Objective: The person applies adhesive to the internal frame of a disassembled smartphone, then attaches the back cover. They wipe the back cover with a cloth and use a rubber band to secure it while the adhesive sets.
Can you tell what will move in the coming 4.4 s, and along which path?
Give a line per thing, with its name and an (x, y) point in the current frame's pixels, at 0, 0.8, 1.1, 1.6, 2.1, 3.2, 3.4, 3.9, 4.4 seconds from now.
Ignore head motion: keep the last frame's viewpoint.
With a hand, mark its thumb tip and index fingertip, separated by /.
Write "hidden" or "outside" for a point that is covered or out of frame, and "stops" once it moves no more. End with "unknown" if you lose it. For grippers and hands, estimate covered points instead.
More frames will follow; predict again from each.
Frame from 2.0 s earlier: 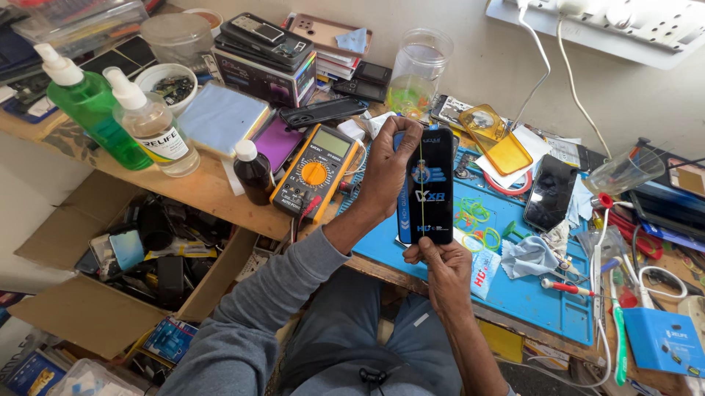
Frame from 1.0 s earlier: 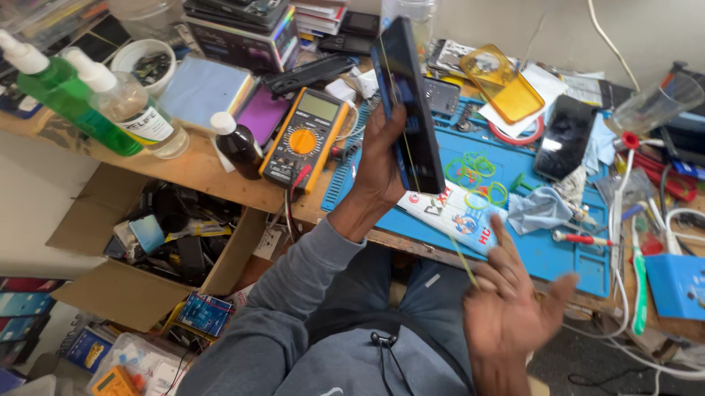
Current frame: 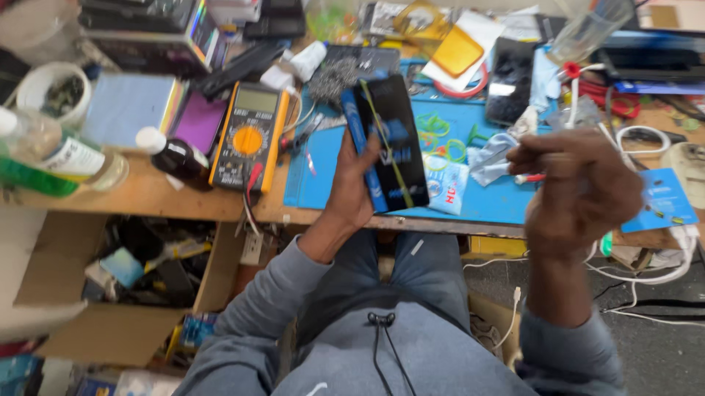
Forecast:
black smartphone with blue printed screen film: (386, 144) (371, 139) (337, 132) (349, 135) (380, 139) (404, 145) stops
yellow-green rubber band: (387, 144) (370, 144) (336, 136) (346, 140) (376, 141) (396, 162) stops
green rubber band: hidden hidden (472, 131) (467, 134) (476, 126) (431, 102) (427, 105) (430, 119) (431, 120)
left hand: (381, 139)/(384, 112) (348, 127)/(355, 105) (316, 119)/(323, 97) (336, 118)/(333, 105) (388, 113)/(380, 96) (419, 110)/(410, 114) (419, 107)/(412, 110) (425, 116)/(431, 101) (420, 120)/(423, 110)
right hand: (496, 151)/(504, 134) (420, 190)/(436, 173) (470, 142)/(466, 135) (477, 137)/(476, 135) (475, 131)/(476, 126) (433, 123)/(435, 111) (431, 129)/(435, 116) (438, 140)/(437, 122) (442, 123)/(440, 115)

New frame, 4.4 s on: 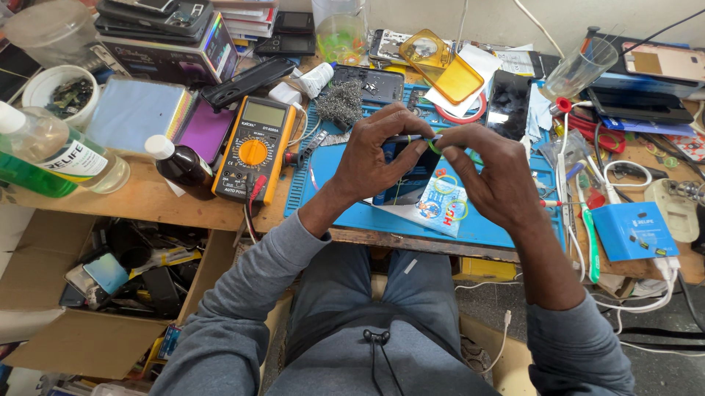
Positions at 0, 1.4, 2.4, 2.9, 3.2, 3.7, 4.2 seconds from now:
black smartphone with blue printed screen film: (407, 172) (385, 144) (350, 114) (343, 120) (362, 128) (405, 204) (406, 217)
yellow-green rubber band: (399, 187) (381, 149) (342, 121) (332, 118) (351, 132) (403, 204) (404, 219)
green rubber band: (434, 145) (398, 142) (422, 228) (379, 187) (406, 225) (436, 205) (439, 218)
left hand: (424, 144)/(427, 135) (379, 100)/(366, 87) (350, 125)/(356, 116) (366, 135)/(340, 100) (366, 141)/(367, 120) (397, 229)/(387, 191) (395, 237)/(393, 203)
right hand: (444, 148)/(442, 140) (413, 196)/(404, 198) (569, 289)/(493, 247) (409, 284)/(408, 268) (520, 255)/(464, 251) (610, 232)/(450, 198) (522, 198)/(431, 200)

